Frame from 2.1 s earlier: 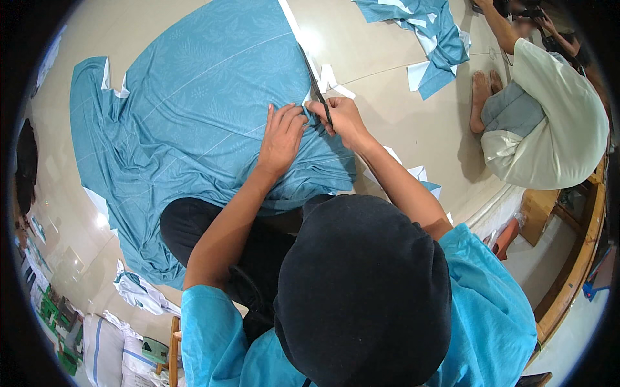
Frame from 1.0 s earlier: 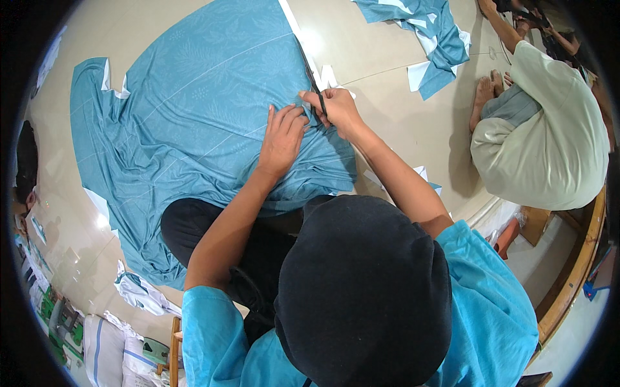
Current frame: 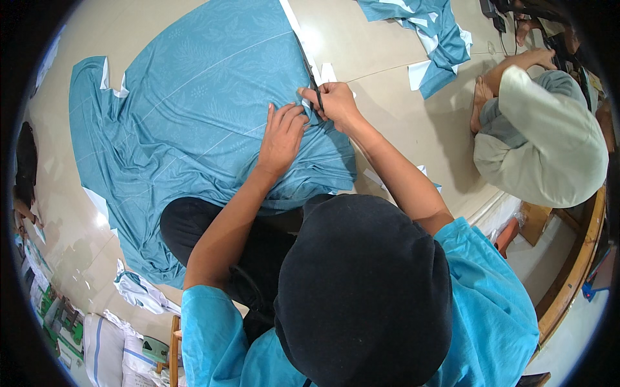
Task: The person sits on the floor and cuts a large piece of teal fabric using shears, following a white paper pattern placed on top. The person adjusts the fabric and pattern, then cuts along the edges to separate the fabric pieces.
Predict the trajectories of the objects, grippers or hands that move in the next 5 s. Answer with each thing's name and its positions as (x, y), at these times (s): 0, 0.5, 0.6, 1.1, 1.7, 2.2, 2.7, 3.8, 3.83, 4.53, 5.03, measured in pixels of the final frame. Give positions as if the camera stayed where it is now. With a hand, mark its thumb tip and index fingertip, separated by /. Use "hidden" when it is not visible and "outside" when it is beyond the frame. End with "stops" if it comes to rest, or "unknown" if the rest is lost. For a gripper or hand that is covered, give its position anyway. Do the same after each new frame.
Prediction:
black-handled shears: (314, 80) (311, 73) (310, 70) (309, 68) (307, 66) (306, 59) (303, 53) (299, 49) (299, 49) (295, 39) (294, 34)
right hand: (300, 92)/(314, 100) (296, 82)/(311, 93) (295, 80)/(310, 91) (295, 79)/(310, 90) (294, 77)/(309, 88) (290, 70)/(306, 80) (289, 64)/(305, 75) (283, 58)/(299, 65) (283, 59)/(299, 66) (279, 50)/(295, 59) (276, 43)/(291, 52)

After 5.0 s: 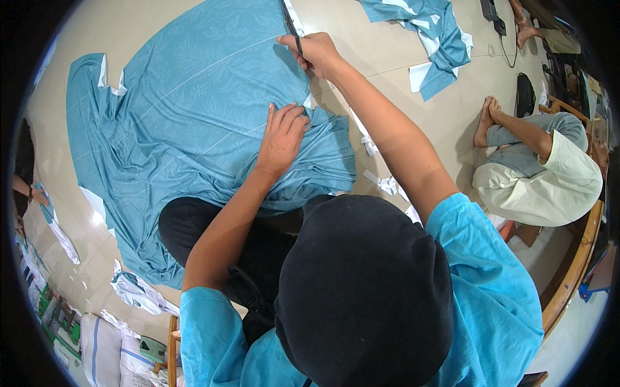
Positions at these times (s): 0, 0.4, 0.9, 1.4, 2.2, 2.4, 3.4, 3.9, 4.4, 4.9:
large teal patterned fabric: (197, 130) (197, 130) (196, 128) (196, 127) hidden hidden (196, 128) (197, 127) (196, 128) (182, 131)
black-handled shears: (295, 34) (294, 32) (293, 28) (292, 27) (291, 22) (290, 18) (287, 15) (286, 10) (298, 17) (371, 119)
long white edge strip: (338, 95) (338, 95) (338, 95) (338, 95) (338, 95) (338, 95) (338, 95) (338, 95) (338, 95) (359, 69)
right hand: (277, 42)/(292, 52) (276, 42)/(291, 50) (275, 36)/(291, 45) (274, 36)/(290, 44) (273, 30)/(289, 38) (272, 26)/(287, 35) (269, 24)/(284, 31) (267, 18)/(282, 26) (280, 25)/(295, 33) (360, 135)/(376, 141)

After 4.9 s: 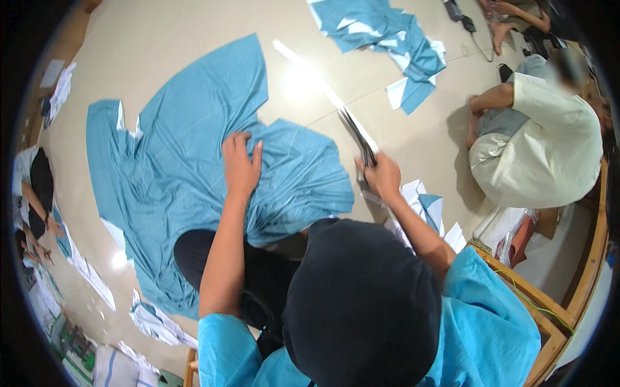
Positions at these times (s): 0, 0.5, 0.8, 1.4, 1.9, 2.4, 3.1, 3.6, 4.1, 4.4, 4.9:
large teal patterned fabric: (194, 169) (189, 172) (184, 170) (176, 187) (162, 213) (169, 215) (177, 97) (35, 128) (30, 170) (58, 314) (78, 185)
black-handled shears: (363, 143) (426, 236) (389, 194) hidden hidden hidden hidden hidden hidden hidden hidden
long white edge strip: (331, 95) (406, 199) (402, 190) (386, 154) hidden hidden hidden hidden hidden hidden hidden
left hand: (261, 145)/(249, 135) (278, 189)/(269, 168) (239, 158)/(233, 148) (259, 178)/(241, 173) (275, 141)/(272, 140) (311, 187)/(298, 154) (36, 237)/(29, 225) unknown
right hand: (356, 160)/(373, 164) (415, 245)/(422, 249) (385, 209)/(396, 211) (390, 204)/(399, 197) (351, 175)/(359, 164) (398, 136)/(380, 106) unknown

